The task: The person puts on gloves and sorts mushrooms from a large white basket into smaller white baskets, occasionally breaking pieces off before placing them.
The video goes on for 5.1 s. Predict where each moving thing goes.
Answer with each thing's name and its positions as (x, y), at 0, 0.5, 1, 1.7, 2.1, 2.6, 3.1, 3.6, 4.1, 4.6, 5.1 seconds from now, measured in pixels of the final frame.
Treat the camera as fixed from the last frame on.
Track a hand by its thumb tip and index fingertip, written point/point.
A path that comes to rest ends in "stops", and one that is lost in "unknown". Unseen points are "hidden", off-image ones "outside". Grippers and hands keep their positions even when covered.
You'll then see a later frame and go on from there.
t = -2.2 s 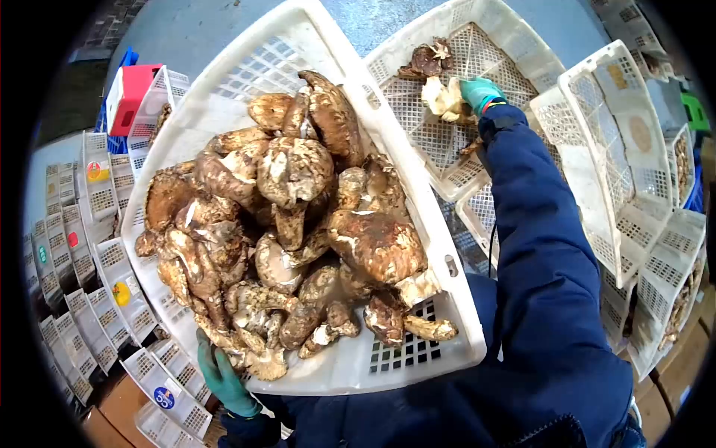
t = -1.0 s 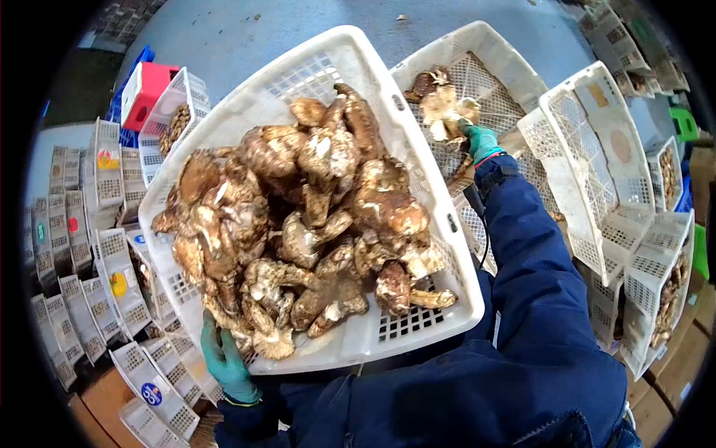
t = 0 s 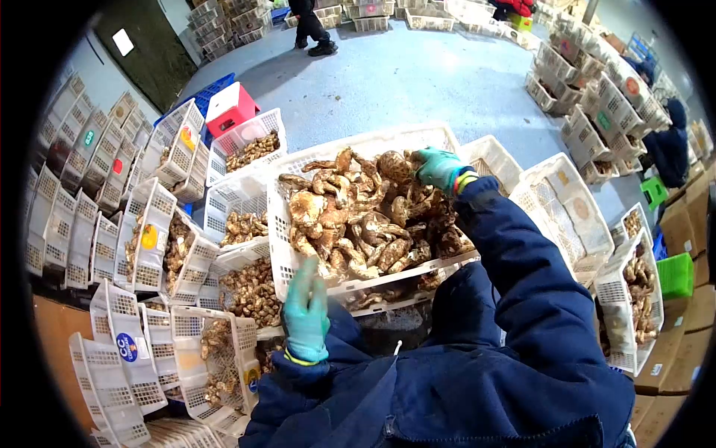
small brown-capped mushroom: (418, 160) (370, 269) (370, 261) (389, 267) (412, 259) (320, 293) (224, 340) hidden hidden hidden hidden
reddish-capped mushroom with pale stem: hidden hidden hidden hidden hidden hidden hidden (340, 223) (358, 226) (361, 269) (433, 230)
left hand: (322, 281)/(314, 260) (358, 306)/(380, 300) (375, 310)/(354, 281) (385, 324)/(386, 312) (384, 311)/(383, 299) (336, 314)/(336, 292) (213, 337)/(234, 326) (301, 315)/(327, 285) (324, 291)/(342, 278) (365, 303)/(374, 308) (391, 309)/(382, 297)
right hand: (422, 176)/(413, 158) (379, 285)/(377, 226) (375, 301)/(373, 290) (396, 281)/(371, 278) (424, 292)/(403, 276) (347, 325)/(337, 296) (399, 256)/(399, 252) (372, 236)/(356, 212) (367, 230)/(350, 211) (403, 278)/(375, 261) (440, 273)/(437, 268)

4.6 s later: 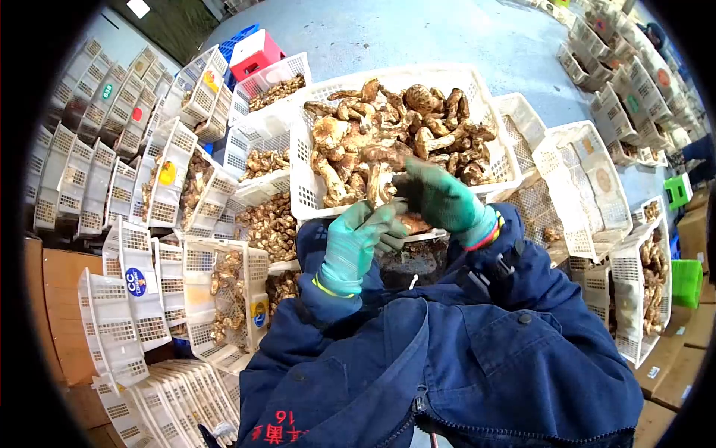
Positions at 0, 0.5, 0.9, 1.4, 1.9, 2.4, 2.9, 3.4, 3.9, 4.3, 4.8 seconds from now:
reddish-capped mushroom with pale stem: (381, 174) (450, 144) (535, 218) hidden hidden hidden hidden hidden hidden hidden hidden
large long-stemmed mushroom: (436, 140) (436, 140) (436, 140) (424, 142) (426, 144) (415, 106) (410, 157) (404, 160) stops
left hand: (383, 209)/(391, 219) (408, 224)/(400, 211) (404, 214)/(405, 208) (394, 216)/(399, 211) (384, 213)/(390, 208) (378, 206)/(386, 201) (375, 204)/(408, 213) (396, 216)/(376, 192) (394, 214)/(389, 207) (380, 207)/(405, 219) (403, 221)/(401, 231)
right hand: (424, 185)/(396, 167) (461, 189)/(458, 181) (544, 197)/(534, 200) (441, 148)/(438, 140) (441, 152)/(439, 142) (434, 126)/(423, 123) (421, 184)/(413, 153) (401, 197)/(391, 181) (409, 193)/(394, 175) (403, 196)/(391, 177) (397, 188)/(385, 188)

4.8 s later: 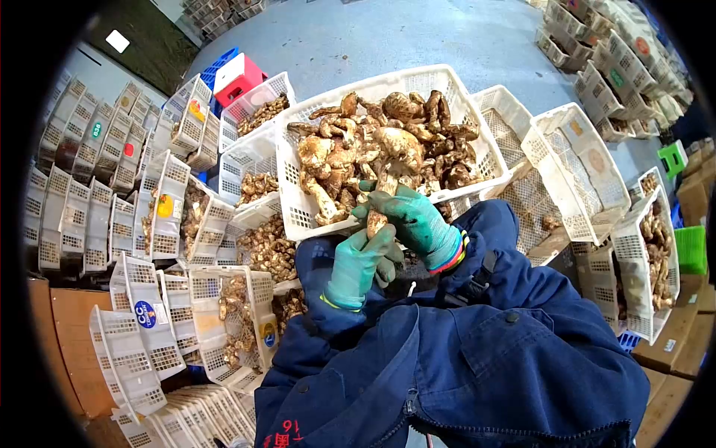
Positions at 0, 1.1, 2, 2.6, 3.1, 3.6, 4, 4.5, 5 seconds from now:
large long-stemmed mushroom: (390, 174) (552, 164) (528, 220) stops
thick mushroom with split cap: (322, 199) hidden hidden (324, 194) (315, 188) (329, 178) (314, 178) (362, 188) (329, 199)
left hand: (389, 233)/(390, 243) (323, 205)/(321, 196) (319, 207)/(303, 196) (342, 201)/(318, 189) (331, 197)/(316, 196) (336, 195)/(326, 187) (328, 189)/(319, 182) (367, 214)/(366, 173) (328, 203)/(350, 180)
right hand: (379, 202)/(369, 203) (554, 190)/(548, 182) (535, 240)/(532, 238) (536, 169)/(533, 156) (410, 177)/(402, 170) (396, 177)/(386, 166) (392, 177)/(382, 166) (391, 187)/(382, 173) (379, 242)/(356, 208)

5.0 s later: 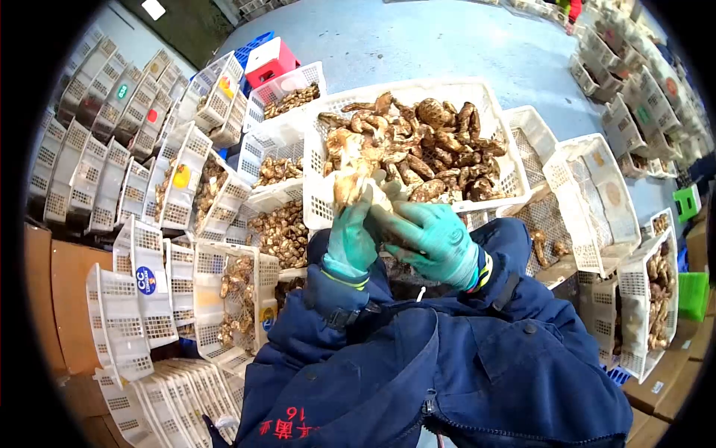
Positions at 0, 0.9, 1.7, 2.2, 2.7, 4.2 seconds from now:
thick mushroom with split cap: (360, 193) (389, 194) (530, 172) hidden hidden hidden
small dark mushroom: hidden hidden hidden (478, 137) (423, 211) hidden
left hand: (358, 197)/(380, 177) (385, 202)/(396, 196) (382, 185)/(384, 178) (374, 190)/(381, 182) (409, 218)/(421, 204) (346, 175)/(365, 178)
right hand: (403, 242)/(386, 205) (399, 244)/(395, 247) (537, 170)/(534, 168) (490, 153)/(481, 136) (442, 188)/(422, 155) (515, 139)/(508, 124)

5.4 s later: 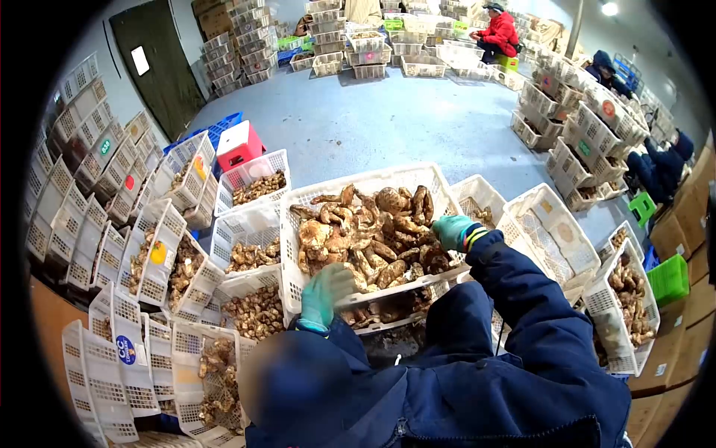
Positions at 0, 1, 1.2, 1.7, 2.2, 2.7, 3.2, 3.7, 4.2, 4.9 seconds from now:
brown mushroom with white patches: (437, 233) (341, 245) (347, 249) (352, 248) (463, 199) (490, 214) hidden hidden hidden hidden
left hand: (323, 266)/(340, 264) (335, 271)/(338, 264) (341, 279)/(336, 261) (372, 292)/(371, 272) (347, 272)/(341, 261) (349, 278)/(344, 277) (350, 281)/(344, 274) (351, 282)/(344, 273) (345, 277)/(343, 271) (346, 278)/(344, 274)
right hand: (443, 239)/(439, 234) (355, 276)/(358, 271) (348, 271)/(357, 277) (365, 253)/(367, 264) (465, 212)/(460, 210) (481, 221)/(478, 222) (367, 215)/(369, 189) (349, 237)/(355, 217) (360, 244)/(361, 234) (362, 244)/(368, 238)

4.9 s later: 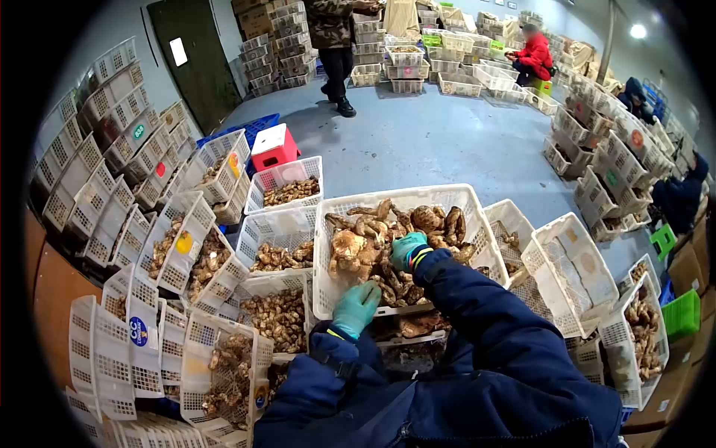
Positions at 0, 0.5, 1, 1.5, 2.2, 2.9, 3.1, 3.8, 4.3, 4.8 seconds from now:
broad reddish-brown mushroom: (388, 254) (387, 254) (401, 253) (366, 260) (381, 260) (400, 243) (391, 248) (391, 253) (403, 251) (399, 263)
left hand: (378, 291)/(376, 286) (380, 291)/(374, 286) (380, 291)/(374, 285) (376, 296)/(376, 278) (387, 295)/(384, 289) (383, 287)/(394, 284) (386, 289)/(397, 293) (402, 300)/(400, 281) (375, 278)/(377, 265) (364, 280)/(373, 260)
right hand: (395, 259)/(401, 253) (397, 256)/(402, 252) (413, 269)/(416, 263) (388, 277)/(386, 258) (387, 276)/(384, 272) (412, 255)/(409, 252) (402, 261)/(400, 257) (404, 284)/(401, 277) (414, 277)/(403, 271) (417, 284)/(417, 276)

